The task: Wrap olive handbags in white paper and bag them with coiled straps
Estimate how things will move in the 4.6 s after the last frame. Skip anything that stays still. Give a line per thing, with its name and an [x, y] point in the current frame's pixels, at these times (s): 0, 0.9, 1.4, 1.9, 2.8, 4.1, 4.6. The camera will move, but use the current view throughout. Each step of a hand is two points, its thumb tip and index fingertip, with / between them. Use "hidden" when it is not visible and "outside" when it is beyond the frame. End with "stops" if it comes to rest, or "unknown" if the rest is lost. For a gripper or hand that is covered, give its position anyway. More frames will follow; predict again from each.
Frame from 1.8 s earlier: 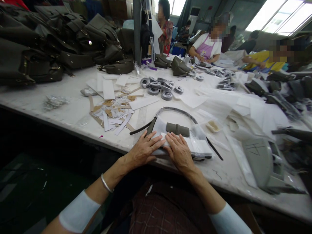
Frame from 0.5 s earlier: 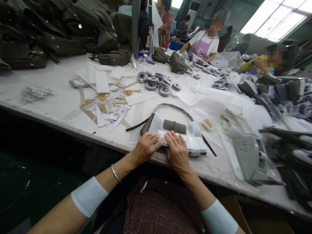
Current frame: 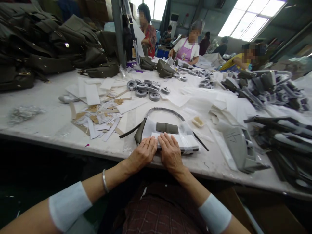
clear plastic strip: hidden hidden hidden [196, 118] [199, 127] [153, 164] [158, 151]
right hand: [163, 147]/[158, 137] [158, 145]/[158, 140] [197, 121]/[200, 117] [196, 121]/[197, 119] [208, 145]/[206, 150] [188, 143]/[188, 142] [154, 118]/[154, 118]

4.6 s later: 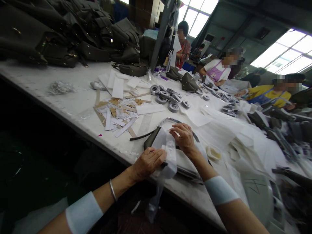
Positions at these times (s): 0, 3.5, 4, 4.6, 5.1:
clear plastic strip: [167, 169] [166, 171] [170, 171] [169, 167] [161, 167]
left hand: [161, 160]/[167, 154] [157, 155]/[164, 149] [161, 158]/[167, 153] [160, 157]/[167, 151] [161, 159]/[164, 153]
right hand: [171, 131]/[170, 131] [157, 166]/[158, 174] [151, 187]/[153, 193] [175, 162]/[164, 158] [160, 165]/[157, 161]

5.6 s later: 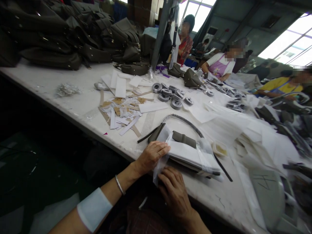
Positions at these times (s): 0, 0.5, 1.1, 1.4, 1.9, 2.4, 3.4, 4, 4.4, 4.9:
clear plastic strip: [162, 161] [161, 160] [163, 158] [162, 164] [157, 171] [154, 174] [154, 175] [153, 177] [160, 175] [165, 158]
left hand: [163, 153]/[171, 149] [162, 153]/[171, 148] [165, 154]/[172, 148] [164, 153]/[172, 147] [165, 154]/[172, 149] [158, 155]/[169, 148] [166, 152]/[169, 150] [165, 155]/[170, 154] stops
right hand: [163, 184]/[158, 177] [163, 177]/[162, 178] [160, 175]/[152, 175] [156, 186]/[149, 187] [158, 191]/[155, 187] [168, 156]/[169, 157] [168, 151]/[168, 155] [159, 185]/[152, 177] [165, 177]/[156, 176] [168, 166]/[162, 165]

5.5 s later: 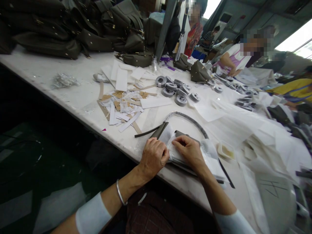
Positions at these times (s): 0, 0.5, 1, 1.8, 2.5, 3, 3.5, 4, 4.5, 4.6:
olive handbag with white paper wrap: [185, 153] [187, 152] [188, 154] [191, 151] [195, 151] [193, 151] [185, 151] [182, 152] stops
clear plastic strip: [171, 144] [172, 140] [175, 143] [183, 147] [186, 146] [186, 147] [173, 144] [167, 143] stops
left hand: [166, 148]/[166, 154] [175, 157]/[177, 153] [175, 163]/[178, 152] [175, 160]/[179, 152] [177, 162]/[179, 150] [177, 161]/[179, 151] [176, 162]/[178, 152] stops
right hand: [174, 142]/[174, 144] [173, 141]/[174, 144] [177, 133]/[178, 134] outside outside outside [264, 199]/[255, 189] [176, 145]/[175, 142] [168, 139]/[168, 140] [169, 139]/[168, 139]

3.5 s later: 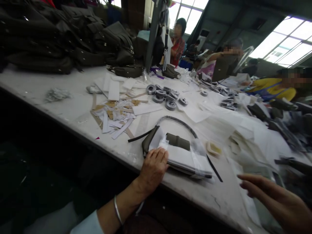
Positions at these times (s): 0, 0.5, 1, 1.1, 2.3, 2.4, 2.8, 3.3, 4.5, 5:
narrow white cardboard strip: hidden hidden hidden hidden hidden hidden hidden hidden [131, 121] [141, 126]
left hand: [169, 163]/[170, 153] [170, 163]/[169, 152] [170, 163]/[169, 152] [169, 163]/[169, 152] [167, 162]/[169, 153] [167, 162]/[169, 153] [167, 162]/[169, 153] [160, 168]/[161, 150] [133, 122]/[134, 122] [150, 108]/[149, 109]
right hand: [247, 187]/[241, 180] [167, 146]/[166, 144] [161, 142]/[160, 142] [161, 142]/[160, 142] [165, 133]/[164, 133] [165, 131]/[163, 132] [169, 151]/[168, 140] [163, 163]/[166, 147] [164, 165]/[159, 149] [151, 134]/[150, 131]

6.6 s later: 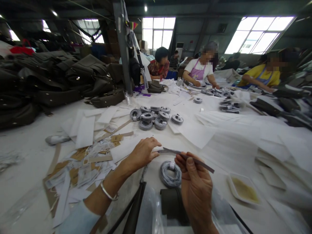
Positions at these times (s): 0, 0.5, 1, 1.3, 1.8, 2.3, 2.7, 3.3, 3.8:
narrow white cardboard strip: [188, 157] [186, 160] [183, 166] [177, 170] [175, 171] [170, 170] [166, 164] [157, 145] hidden
coiled strap in plastic: [171, 174] [170, 173] [165, 160] [164, 161] [162, 158] [159, 165] [151, 158] [146, 157] [150, 158]
left hand: [159, 156]/[164, 148] [169, 167]/[170, 158] [165, 156]/[163, 147] [163, 157]/[163, 153] [163, 154]/[165, 149] [166, 157]/[168, 153] [160, 140]/[158, 151] [160, 146]/[155, 151] [164, 152]/[160, 158]
right hand: [189, 159]/[189, 155] [182, 160]/[182, 157] [174, 163]/[174, 158] [169, 164]/[168, 164] [172, 163]/[169, 164] [170, 161]/[167, 163] [167, 155]/[163, 158] [160, 161]/[153, 157] [161, 157]/[160, 154]

